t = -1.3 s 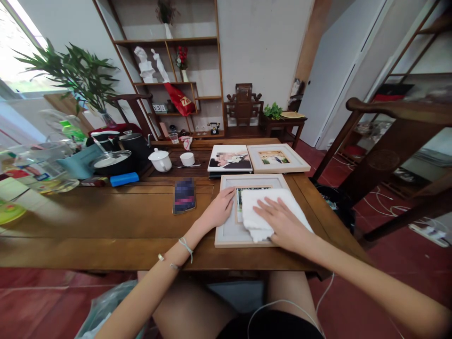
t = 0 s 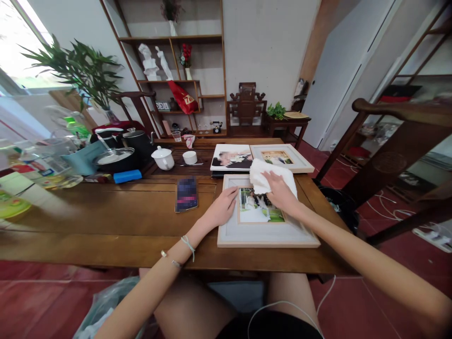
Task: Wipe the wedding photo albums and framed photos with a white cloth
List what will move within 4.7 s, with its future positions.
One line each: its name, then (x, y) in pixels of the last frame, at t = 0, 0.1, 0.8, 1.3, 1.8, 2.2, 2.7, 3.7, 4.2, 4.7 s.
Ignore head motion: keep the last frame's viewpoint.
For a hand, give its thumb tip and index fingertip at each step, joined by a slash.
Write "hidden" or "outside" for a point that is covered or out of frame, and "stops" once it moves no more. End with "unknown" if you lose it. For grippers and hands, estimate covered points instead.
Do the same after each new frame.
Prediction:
white cloth: (273, 180) (270, 180) (260, 225) (256, 219) (258, 220) (261, 174) (264, 184) (275, 201) (273, 189) (274, 220)
right hand: (271, 193)/(261, 175) (268, 190)/(259, 174) (264, 244)/(247, 225) (241, 234)/(241, 221) (257, 241)/(242, 218) (268, 187)/(256, 175) (266, 194)/(248, 185) (279, 217)/(259, 198) (273, 200)/(259, 188) (281, 238)/(258, 220)

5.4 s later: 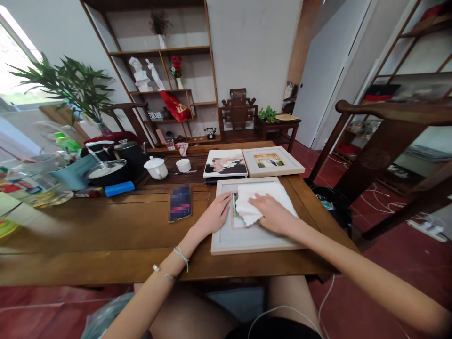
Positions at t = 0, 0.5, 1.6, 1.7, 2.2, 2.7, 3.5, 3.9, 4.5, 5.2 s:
white cloth: (263, 202) (265, 209) (262, 212) (263, 196) (260, 202) (258, 226) (261, 216) (255, 221) (254, 194) (253, 218)
right hand: (264, 216)/(248, 203) (273, 227)/(250, 209) (268, 227)/(247, 211) (267, 211)/(249, 195) (260, 210)/(244, 199) (266, 244)/(240, 223) (262, 227)/(246, 218) (262, 237)/(239, 221) (253, 208)/(239, 193) (252, 233)/(237, 214)

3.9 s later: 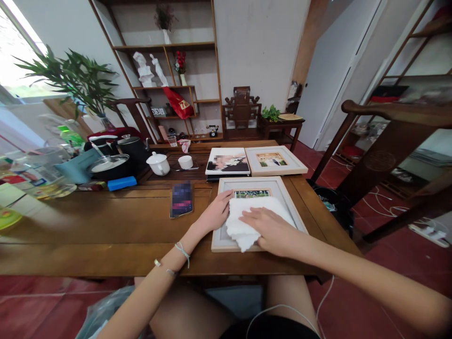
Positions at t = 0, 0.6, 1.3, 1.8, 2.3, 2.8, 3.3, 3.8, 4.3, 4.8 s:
white cloth: (256, 219) (256, 193) (254, 217) (263, 182) (255, 218) (257, 214) (260, 185) (251, 224) (237, 185) (260, 186)
right hand: (263, 235)/(240, 219) (254, 207)/(240, 192) (253, 231)/(238, 212) (262, 192)/(250, 178) (254, 228)/(242, 218) (260, 229)/(241, 214) (259, 198)/(246, 183) (252, 227)/(243, 227) (241, 193)/(224, 183) (261, 193)/(251, 192)

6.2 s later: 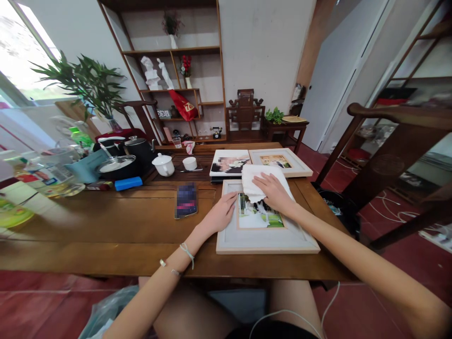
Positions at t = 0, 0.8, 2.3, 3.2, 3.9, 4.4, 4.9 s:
white cloth: (265, 184) (262, 239) (258, 235) (277, 208) (273, 190) (277, 218) (276, 194)
right hand: (269, 196)/(253, 182) (269, 254)/(245, 237) (257, 246)/(243, 234) (271, 215)/(264, 212) (276, 203)/(261, 191) (280, 231)/(266, 225) (279, 206)/(263, 191)

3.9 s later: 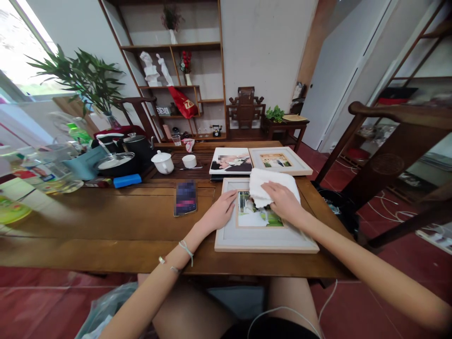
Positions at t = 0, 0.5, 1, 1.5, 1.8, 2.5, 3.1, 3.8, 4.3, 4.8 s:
white cloth: (273, 188) (277, 217) (276, 193) (275, 215) (265, 252) (269, 186) (250, 244) (280, 184) (286, 236) (272, 178)
right hand: (275, 201)/(261, 189) (279, 229)/(265, 223) (278, 204)/(263, 190) (275, 228)/(262, 222) (272, 273)/(249, 251) (266, 197)/(256, 189) (241, 252)/(232, 239) (281, 194)/(270, 184) (289, 253)/(270, 239) (274, 190)/(262, 178)

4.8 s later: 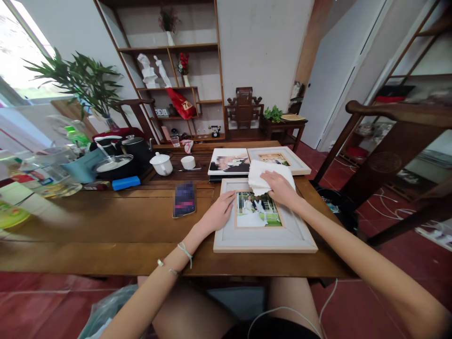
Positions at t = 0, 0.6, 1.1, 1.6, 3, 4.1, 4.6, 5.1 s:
white cloth: (270, 178) (265, 240) (266, 195) (263, 186) (270, 175) (271, 199) (266, 205) (259, 226)
right hand: (273, 190)/(261, 178) (278, 255)/(252, 239) (274, 207)/(258, 191) (269, 197)/(254, 186) (272, 182)/(262, 177) (278, 212)/(259, 195) (272, 216)/(259, 208) (272, 241)/(248, 220)

